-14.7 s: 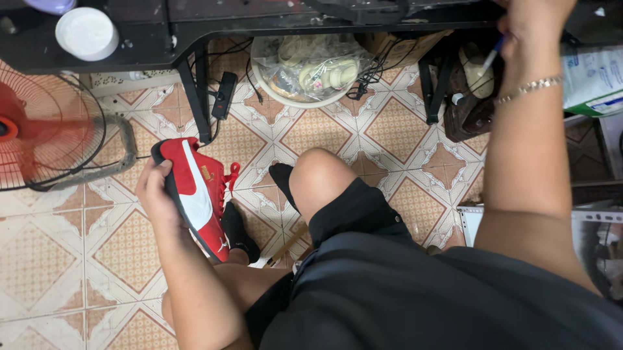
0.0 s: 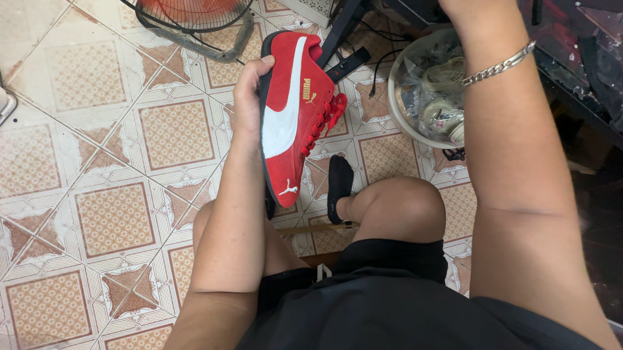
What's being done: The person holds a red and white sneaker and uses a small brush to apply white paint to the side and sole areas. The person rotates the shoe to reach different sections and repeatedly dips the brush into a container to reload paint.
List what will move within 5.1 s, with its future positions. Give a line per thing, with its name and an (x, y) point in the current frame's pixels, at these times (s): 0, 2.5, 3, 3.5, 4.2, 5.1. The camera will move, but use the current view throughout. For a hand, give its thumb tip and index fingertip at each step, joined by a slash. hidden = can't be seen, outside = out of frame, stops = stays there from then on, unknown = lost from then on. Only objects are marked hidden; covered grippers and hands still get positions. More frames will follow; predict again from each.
red and white sneaker: (292, 115) hidden hidden (294, 134) (290, 133) (287, 136)

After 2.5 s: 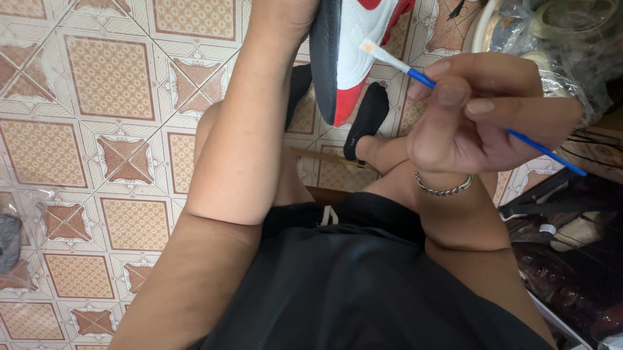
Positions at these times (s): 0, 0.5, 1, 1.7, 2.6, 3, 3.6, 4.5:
red and white sneaker: hidden hidden (352, 33) (347, 30) (341, 33) (340, 34) (340, 36) (338, 39)
small blue paintbrush: (469, 107) (463, 103) (468, 102) (455, 94) (463, 99) (463, 105) (466, 109) (466, 118)
right hand: (441, 88)/(483, 94) (435, 82)/(478, 91) (432, 84)/(479, 92) (425, 78)/(469, 88) (427, 84)/(475, 93) (431, 83)/(475, 92) (430, 86)/(476, 96) (425, 92)/(474, 103)

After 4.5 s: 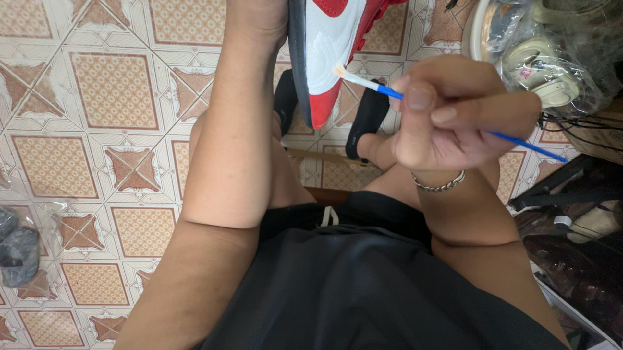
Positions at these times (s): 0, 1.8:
small blue paintbrush: (449, 115) (454, 84)
right hand: (406, 90)/(455, 99) (418, 58)/(460, 74)

